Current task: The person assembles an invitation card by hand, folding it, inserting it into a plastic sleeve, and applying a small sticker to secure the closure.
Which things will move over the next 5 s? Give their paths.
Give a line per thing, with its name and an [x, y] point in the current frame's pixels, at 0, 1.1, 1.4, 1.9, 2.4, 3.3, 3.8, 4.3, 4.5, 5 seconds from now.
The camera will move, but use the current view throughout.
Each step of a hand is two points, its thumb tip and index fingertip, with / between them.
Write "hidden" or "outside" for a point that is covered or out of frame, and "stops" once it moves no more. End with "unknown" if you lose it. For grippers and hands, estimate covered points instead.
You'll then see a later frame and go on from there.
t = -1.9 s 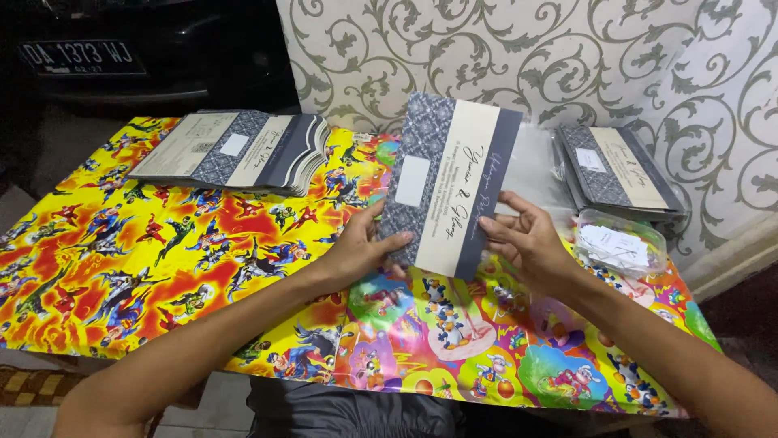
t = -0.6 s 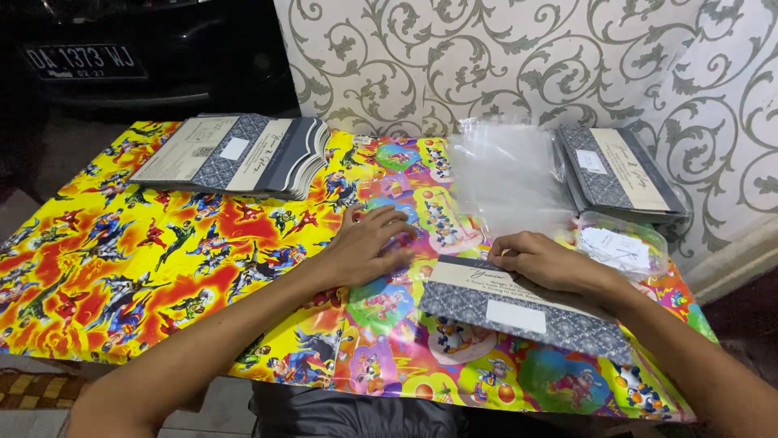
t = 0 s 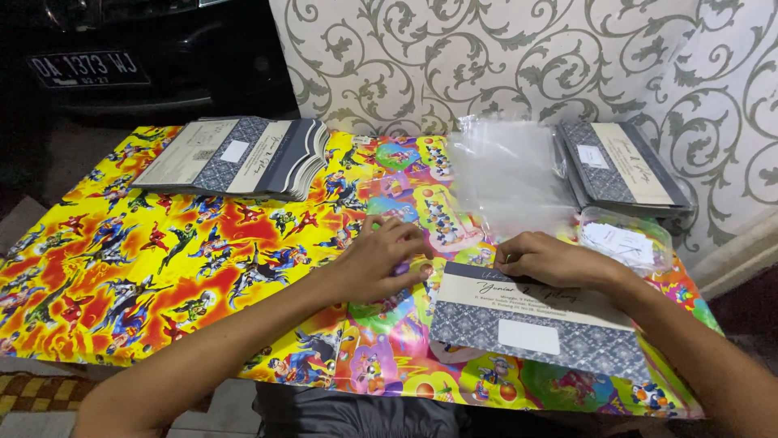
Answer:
navy and cream invitation card: [535, 320] [528, 328] [519, 329] [489, 323] [478, 324] [464, 307] [454, 292] [433, 258] [431, 256] [428, 246]
left hand: [429, 274]/[428, 261] [418, 257]/[414, 256] [416, 256]/[416, 256] [417, 267]/[419, 267] stops
right hand: [507, 270]/[508, 280] [494, 268]/[494, 276] [494, 264]/[503, 277] [496, 263]/[506, 279] [491, 265]/[501, 282] [510, 403]/[453, 310] [491, 378]/[448, 301] [453, 336]/[440, 289] [458, 317]/[447, 294] [461, 299]/[460, 293]

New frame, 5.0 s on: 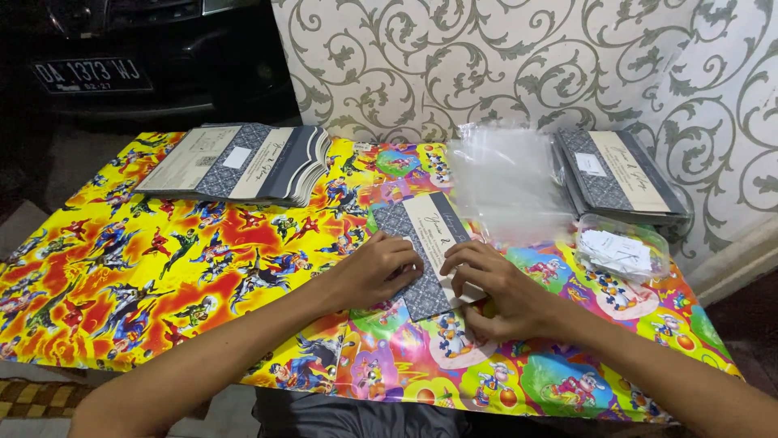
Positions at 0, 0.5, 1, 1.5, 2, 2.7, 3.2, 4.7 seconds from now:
navy and cream invitation card: [428, 252] [425, 250] [422, 233] [417, 232] [416, 228] [420, 224] stops
left hand: [419, 273]/[416, 275] [419, 273]/[416, 273] [420, 273]/[419, 271] [428, 296]/[427, 261] [422, 286]/[430, 256] [417, 274]/[428, 251] [418, 276]/[424, 253] [418, 275]/[419, 269]
right hand: [461, 305]/[459, 299] [453, 303]/[457, 298] [449, 286]/[457, 283] [463, 278]/[467, 277] [465, 267]/[472, 271] [476, 250]/[487, 248] stops

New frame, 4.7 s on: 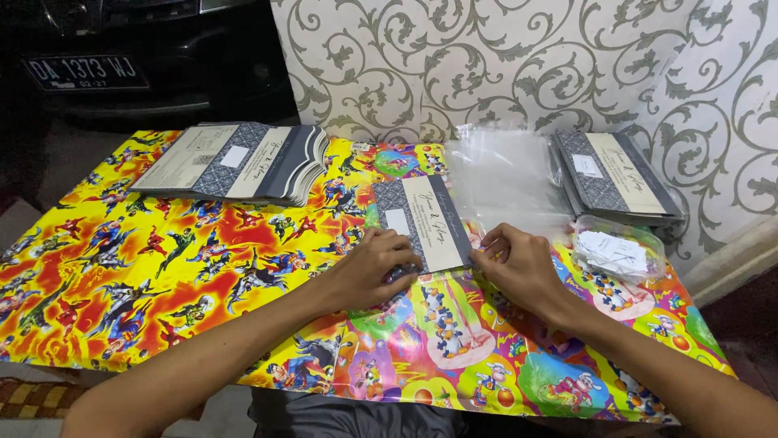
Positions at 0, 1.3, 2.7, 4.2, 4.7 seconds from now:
small white label: hidden hidden hidden [571, 227] [444, 260]
right hand: [476, 255]/[484, 248] [475, 256]/[480, 252] [609, 234]/[612, 215] [584, 229]/[579, 234] [458, 264]/[449, 256]

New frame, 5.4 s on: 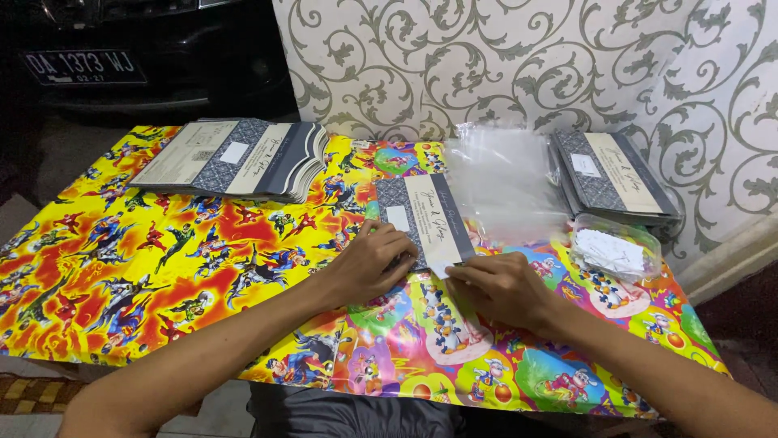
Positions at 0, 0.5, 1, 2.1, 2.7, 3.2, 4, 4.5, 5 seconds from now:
small white label: [441, 263] [444, 261] [444, 259] [427, 236] stops
right hand: [456, 278]/[450, 274] [456, 276]/[452, 272] [452, 286]/[461, 282] [453, 288]/[460, 279] [480, 252]/[485, 254] [479, 250]/[492, 261] [468, 254]/[480, 253] [477, 260]/[480, 237] [473, 267]/[480, 242]

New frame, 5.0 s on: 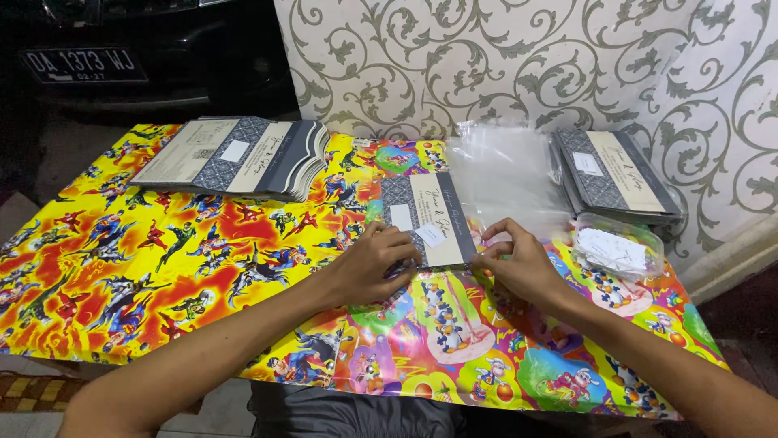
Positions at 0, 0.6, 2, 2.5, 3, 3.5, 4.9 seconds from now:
right hand: [474, 266]/[481, 242] [479, 247]/[498, 227] [463, 268]/[458, 260] [462, 272]/[464, 270] [456, 268]/[458, 261] [451, 271]/[457, 266] [458, 266]/[458, 259]

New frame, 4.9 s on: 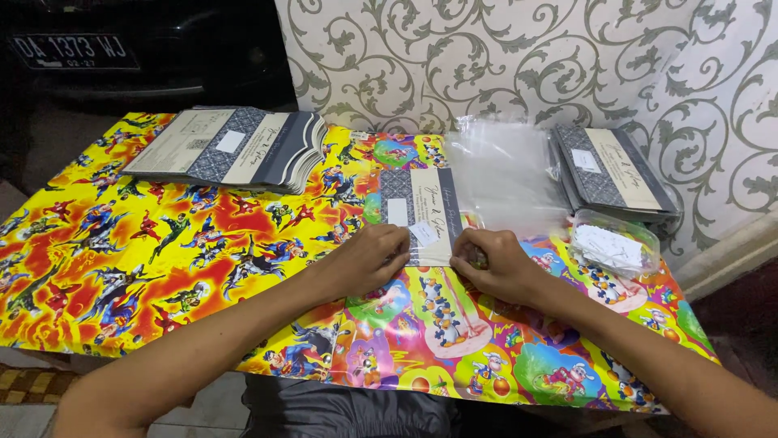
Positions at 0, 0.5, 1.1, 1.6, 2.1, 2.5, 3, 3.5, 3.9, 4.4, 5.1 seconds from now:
left hand: [408, 255]/[408, 251] [408, 257]/[405, 254] [407, 261]/[417, 260] [397, 255]/[401, 260] [387, 249]/[392, 255] [410, 266]/[407, 261] [413, 262]/[414, 257] [426, 274]/[427, 257] [419, 269]/[407, 263] [413, 266]/[404, 264] [381, 231]/[391, 228]
right hand: [456, 260]/[456, 253] [452, 259]/[456, 243] [448, 271]/[435, 264] [450, 256]/[452, 252] [457, 252]/[457, 247] [442, 270]/[446, 258] [450, 268]/[448, 257] [458, 254]/[458, 250] [460, 248]/[463, 253] [469, 241]/[468, 246] [462, 259]/[459, 255]

